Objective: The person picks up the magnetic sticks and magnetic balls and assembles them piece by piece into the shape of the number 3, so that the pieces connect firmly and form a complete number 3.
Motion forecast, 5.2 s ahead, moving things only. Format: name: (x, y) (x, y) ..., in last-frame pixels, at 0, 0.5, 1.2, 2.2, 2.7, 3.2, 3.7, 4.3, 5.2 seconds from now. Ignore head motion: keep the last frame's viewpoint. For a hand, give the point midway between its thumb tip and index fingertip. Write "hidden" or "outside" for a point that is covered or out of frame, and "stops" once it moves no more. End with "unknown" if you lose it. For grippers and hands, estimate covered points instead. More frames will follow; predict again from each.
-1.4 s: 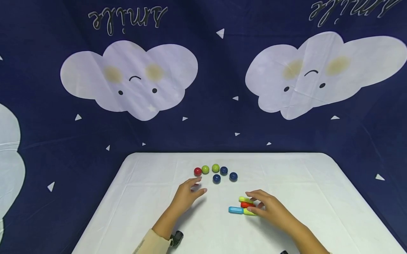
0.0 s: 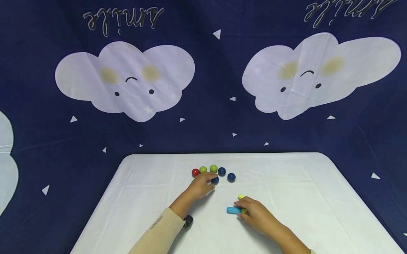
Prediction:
light blue magnetic stick: (234, 210) (235, 209) (234, 205) (223, 200) (222, 202) (220, 205) (219, 206) (219, 206) (218, 209)
dark blue magnetic ball: (215, 180) (210, 186) (206, 196) (205, 203) (206, 204) (208, 205) stops
yellow magnetic stick: hidden (270, 211) (265, 202) (249, 189) (247, 189) stops
yellow magnetic stick: (241, 197) (242, 196) (245, 193) (246, 184) stops
left hand: (216, 181) (213, 187) (209, 196) (208, 203) (208, 206) (211, 207) (211, 207) stops
right hand: (236, 210) (237, 210) (235, 207) (225, 200) (224, 202) (222, 206) (221, 207) (222, 193) (231, 175)

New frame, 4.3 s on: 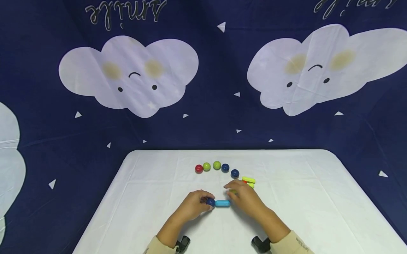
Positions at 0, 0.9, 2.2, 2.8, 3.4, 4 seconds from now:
dark blue magnetic ball: (235, 174) (235, 173) (254, 171) (265, 185) (257, 198) (244, 205)
right hand: (226, 190) (235, 172) (256, 170) (267, 184) (259, 197) (245, 204)

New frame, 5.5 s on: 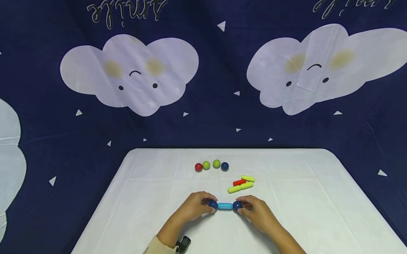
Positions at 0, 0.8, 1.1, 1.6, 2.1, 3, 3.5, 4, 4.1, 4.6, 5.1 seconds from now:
yellow magnetic stick: (234, 189) (234, 189) (234, 189) (235, 189) (232, 188) (227, 187) (226, 188) (225, 187) (225, 188) (226, 192) (225, 189)
yellow magnetic stick: (247, 185) (247, 185) (247, 185) (247, 185) (245, 186) (239, 187) (238, 193) (238, 193) (238, 193) (237, 192) (239, 190)
left hand: (217, 206) (224, 192) (227, 189) (232, 190) (229, 190) (226, 189) (229, 189) (226, 188) (225, 189) (227, 193) (228, 189)

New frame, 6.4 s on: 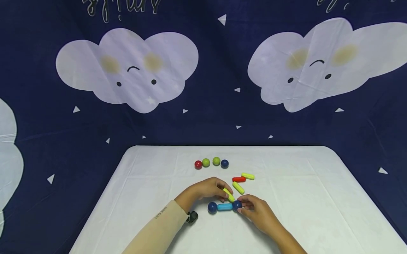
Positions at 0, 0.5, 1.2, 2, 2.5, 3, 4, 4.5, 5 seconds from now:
light blue magnetic stick: (225, 207) (224, 207) (224, 207) (224, 208) (223, 207) (222, 208) (217, 210) stops
dark blue magnetic ball: (237, 206) (237, 206) (236, 207) (236, 207) (236, 207) (234, 206) (229, 209) stops
left hand: (231, 197) (231, 192) (232, 195) (228, 201) (219, 206) (214, 210) (211, 213) stops
right hand: (238, 206) (238, 207) (238, 208) (237, 207) (237, 208) (236, 206) (234, 169) (229, 163) (226, 163)

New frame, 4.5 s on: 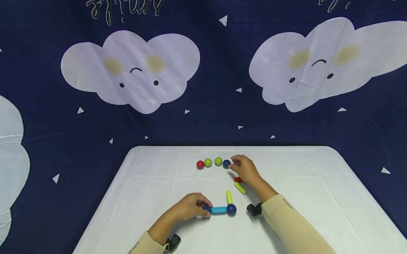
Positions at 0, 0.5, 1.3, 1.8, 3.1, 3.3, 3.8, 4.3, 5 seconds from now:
dark blue magnetic ball: (231, 210) (231, 210) (231, 211) (231, 211) (232, 219) stops
dark blue magnetic ball: (226, 164) (227, 164) (227, 172) (228, 180) (232, 193) stops
yellow magnetic stick: (229, 197) (229, 197) (229, 198) (230, 199) (232, 206) stops
left hand: (211, 212) (212, 213) (212, 213) (212, 214) (212, 216) (213, 216) (215, 218) (216, 218) (233, 219)
right hand: (231, 163) (228, 163) (229, 171) (229, 180) (233, 193) stops

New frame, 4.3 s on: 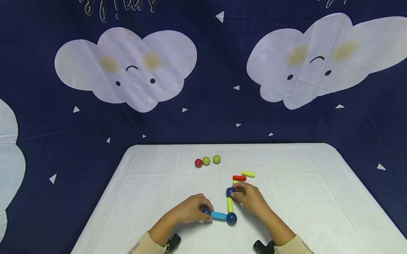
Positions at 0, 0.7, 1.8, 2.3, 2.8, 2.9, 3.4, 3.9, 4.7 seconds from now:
left hand: (214, 216) (231, 217) (232, 220) stops
right hand: (233, 192) (233, 192) (233, 191) (233, 191) (239, 185) (241, 185) (240, 187) (239, 185) (234, 183)

